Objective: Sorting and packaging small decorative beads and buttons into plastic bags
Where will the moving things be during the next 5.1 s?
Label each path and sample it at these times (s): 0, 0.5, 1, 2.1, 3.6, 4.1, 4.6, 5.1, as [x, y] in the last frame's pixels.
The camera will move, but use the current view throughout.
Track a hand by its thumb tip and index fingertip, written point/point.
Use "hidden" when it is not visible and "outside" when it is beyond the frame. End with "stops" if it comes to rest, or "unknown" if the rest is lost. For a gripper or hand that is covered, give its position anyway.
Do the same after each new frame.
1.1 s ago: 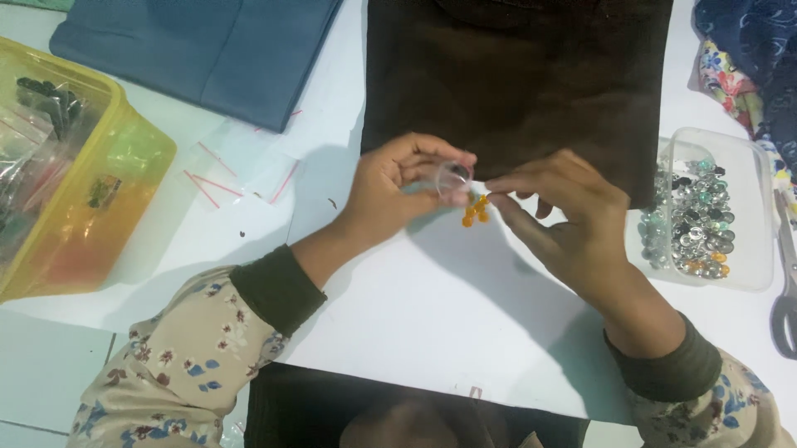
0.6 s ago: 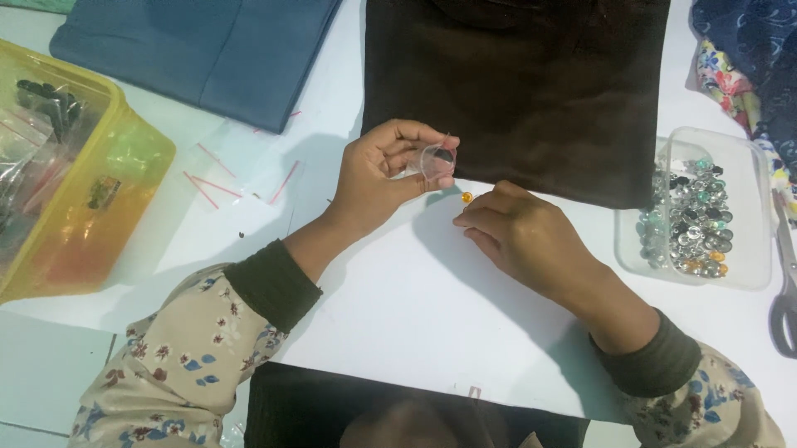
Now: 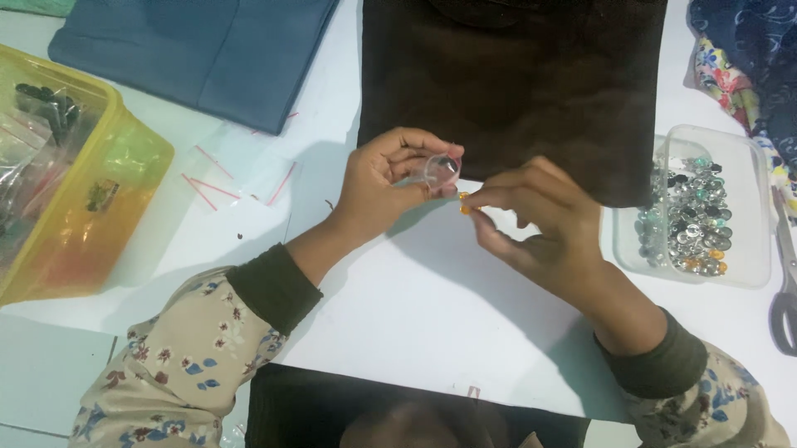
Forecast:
small clear zip bag: [437, 174] [447, 188] [428, 165] [433, 171] [428, 168] [454, 203] [454, 201] [429, 169]
orange bead: [476, 207] [476, 207] [476, 207] hidden [482, 212] [482, 191] hidden hidden
left hand: [456, 190]/[448, 148] [471, 206]/[459, 157] [450, 183]/[435, 138] [456, 187]/[442, 138] [453, 184]/[437, 137] [474, 215]/[465, 167] [474, 216]/[465, 165] [454, 185]/[437, 135]
right hand: [473, 210]/[463, 204] [496, 187]/[497, 177] [489, 228]/[480, 217] [468, 208]/[467, 206] [487, 218]/[480, 207] [478, 193]/[478, 184] [479, 190]/[480, 180] [485, 206]/[478, 192]

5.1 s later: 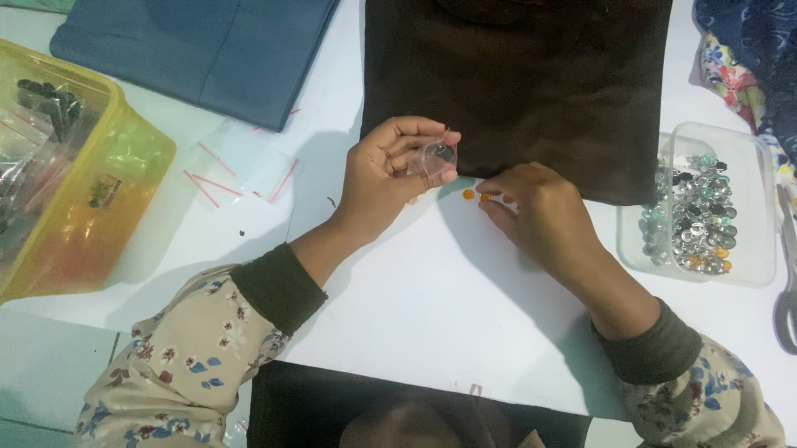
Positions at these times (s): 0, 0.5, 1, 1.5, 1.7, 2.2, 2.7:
small clear zip bag: [433, 163] [452, 183] [455, 183] [437, 174] [438, 176] [458, 205] [455, 204]
left hand: [458, 179]/[441, 129] [475, 194]/[463, 144] [477, 201]/[466, 150] [462, 179]/[447, 137] [461, 180]/[450, 138] [481, 216]/[478, 175] [467, 196]/[490, 181]
right hand: [489, 202]/[482, 187] [489, 186]/[488, 175] [503, 167]/[498, 160] [470, 206]/[461, 204] [484, 180]/[476, 172] [485, 184]/[485, 163] [472, 197]/[476, 181]

